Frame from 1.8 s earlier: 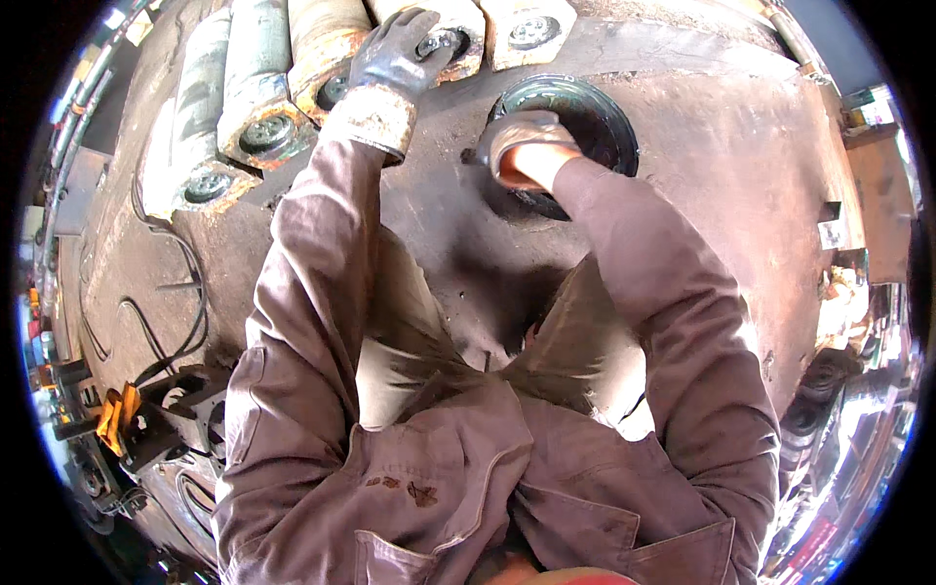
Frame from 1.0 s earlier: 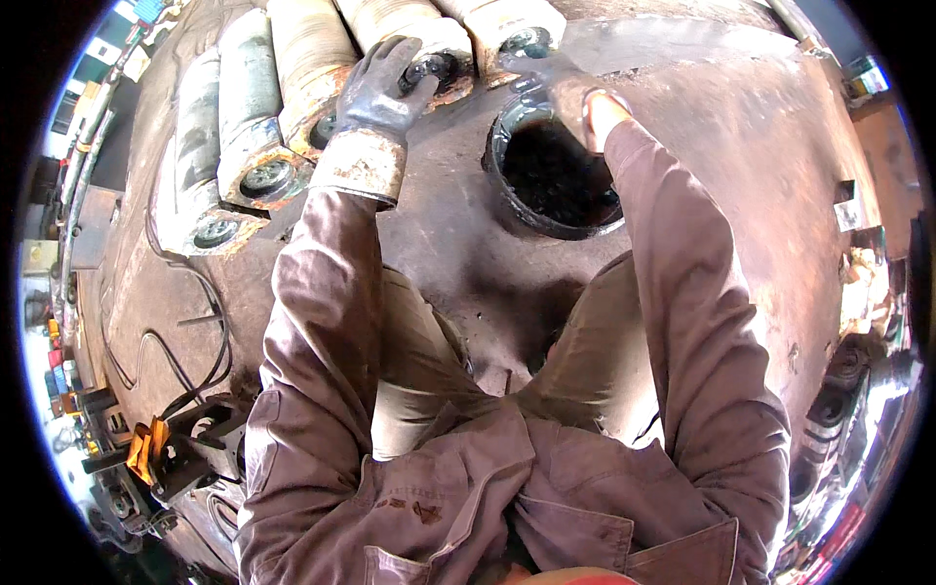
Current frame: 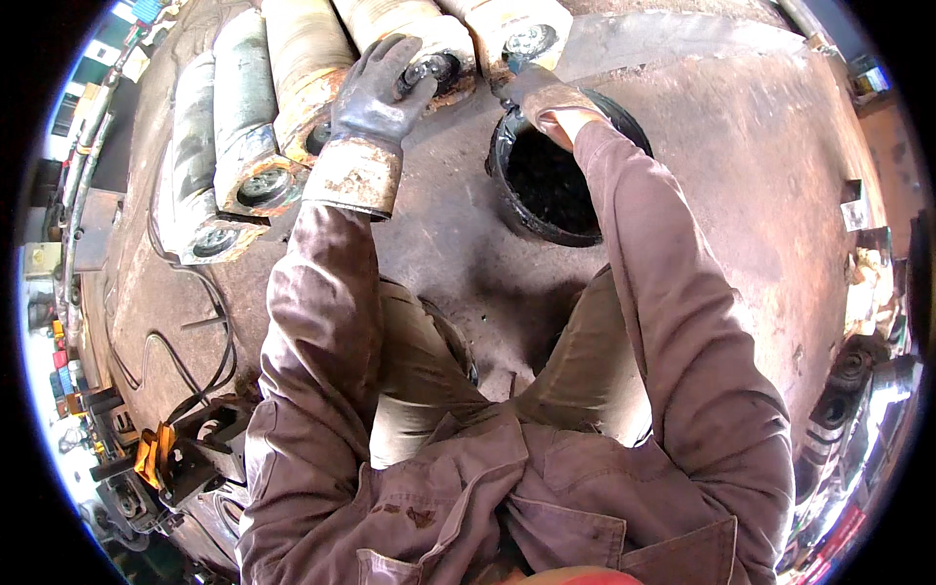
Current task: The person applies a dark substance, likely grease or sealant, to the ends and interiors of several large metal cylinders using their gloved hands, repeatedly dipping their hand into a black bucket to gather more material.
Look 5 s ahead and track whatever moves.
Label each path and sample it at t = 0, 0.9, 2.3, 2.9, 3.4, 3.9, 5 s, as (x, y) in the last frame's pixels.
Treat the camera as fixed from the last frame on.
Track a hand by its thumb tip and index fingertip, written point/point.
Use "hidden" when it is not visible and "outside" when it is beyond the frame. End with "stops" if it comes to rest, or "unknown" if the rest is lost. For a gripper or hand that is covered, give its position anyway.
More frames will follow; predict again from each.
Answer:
right hand: (488, 95)/(490, 88) (552, 93)/(553, 92) (577, 79)/(566, 77) (518, 76)/(529, 62) (541, 115)/(556, 90) (483, 90)/(502, 76) (548, 109)/(542, 94)

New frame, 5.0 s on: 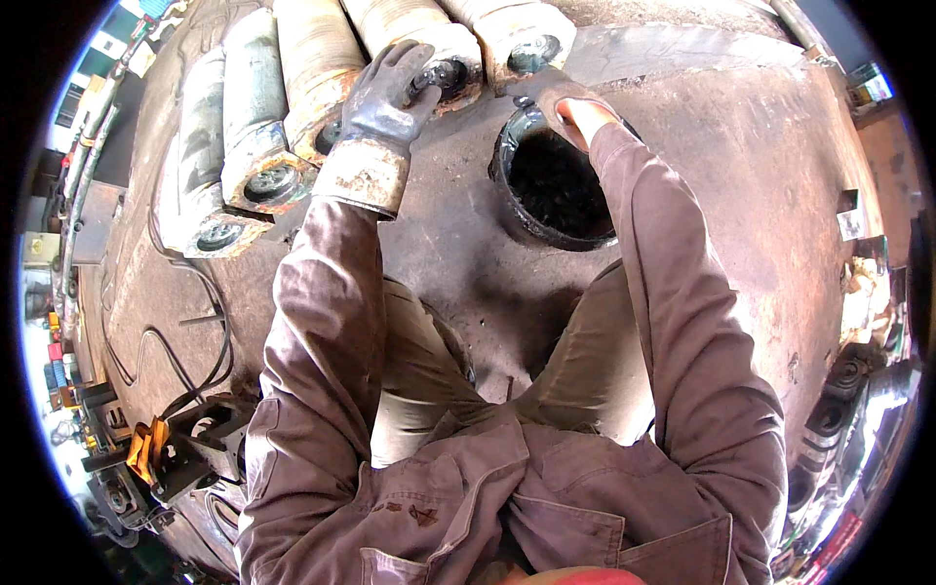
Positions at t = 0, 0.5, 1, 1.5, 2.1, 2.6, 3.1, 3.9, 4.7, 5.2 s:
left hand: (434, 88)/(430, 47) (436, 88)/(433, 46) (439, 86)/(436, 46) (453, 73)/(446, 39) (484, 67)/(478, 38) (480, 69)/(475, 44) (475, 73)/(471, 46) (453, 71)/(443, 46) (478, 28)/(456, 12) (492, 27)/(473, 8)
right hand: (547, 116)/(541, 101) (544, 75)/(542, 69) (508, 92)/(502, 96) (615, 90)/(605, 79) (663, 166)/(645, 149) (638, 248)/(632, 245) (493, 228)/(492, 232) (597, 270)/(589, 250) (583, 292)/(604, 234) (657, 178)/(615, 189)

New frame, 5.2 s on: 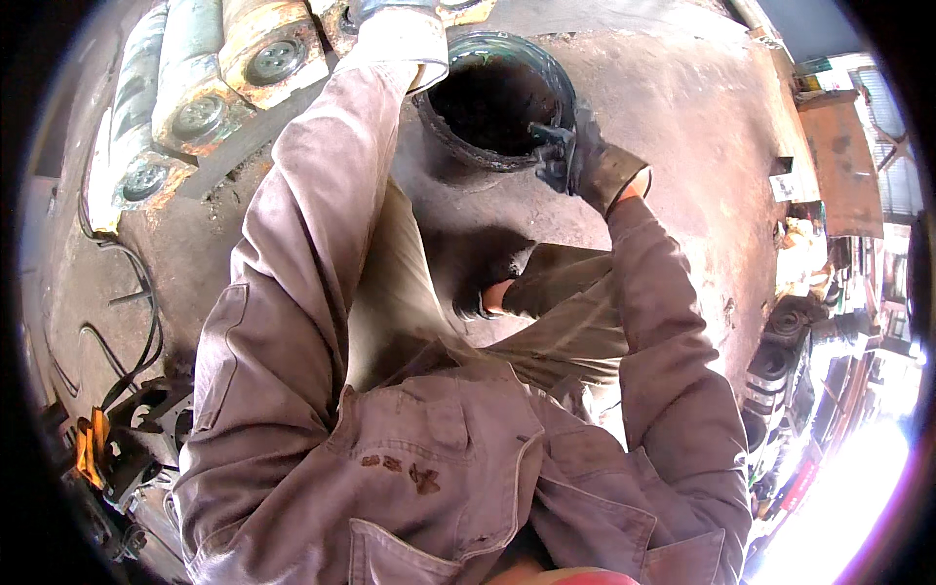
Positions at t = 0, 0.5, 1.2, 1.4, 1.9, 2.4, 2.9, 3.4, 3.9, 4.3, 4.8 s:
black grease bucket: (493, 104) (493, 104) (493, 104) (493, 104) (493, 104) (493, 104) (493, 104) (493, 104) (493, 104) (494, 98) (475, 114)
left hand: outside outside outside outside outside outside outside outside (429, 3)/outside (420, 12)/outside (423, 31)/(419, 13)
right hand: (584, 94)/(541, 111) (625, 123)/(590, 146) (546, 112)/(553, 127) (572, 128)/(574, 147) (646, 83)/(615, 118) (613, 80)/(589, 121) (594, 58)/(592, 94) (584, 47)/(581, 69) (612, 64)/(599, 84) (562, 70)/(563, 79) (554, 110)/(562, 114)

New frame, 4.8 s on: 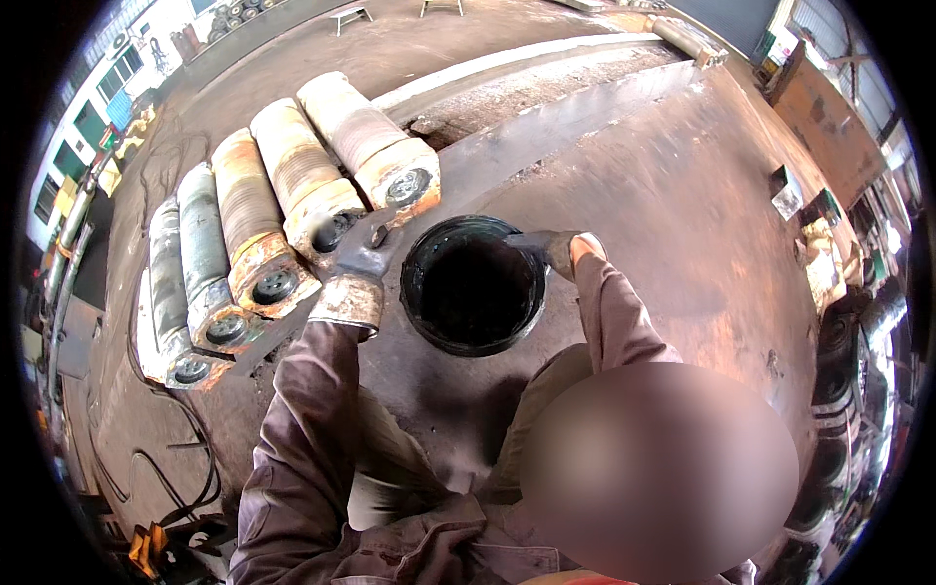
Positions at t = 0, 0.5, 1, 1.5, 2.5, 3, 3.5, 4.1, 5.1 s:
black grease bucket: (472, 285) (621, 270) (650, 269) stops
left hand: (398, 231)/(391, 213) (426, 230)/(421, 208) (429, 229)/(423, 207) (428, 233)/(428, 207) (413, 246)/(410, 224) (443, 245)/(442, 226) (464, 256)/(457, 234) (455, 257)/(448, 238) (455, 248)/(465, 229)
right hand: (547, 257)/(558, 257) (683, 275)/(665, 273) (706, 328)/(683, 330) (651, 301)/(674, 276) (625, 297)/(624, 272) (687, 365)/(662, 349) (688, 315)/(678, 326) (670, 294)/(670, 295) (467, 138)/(436, 149)

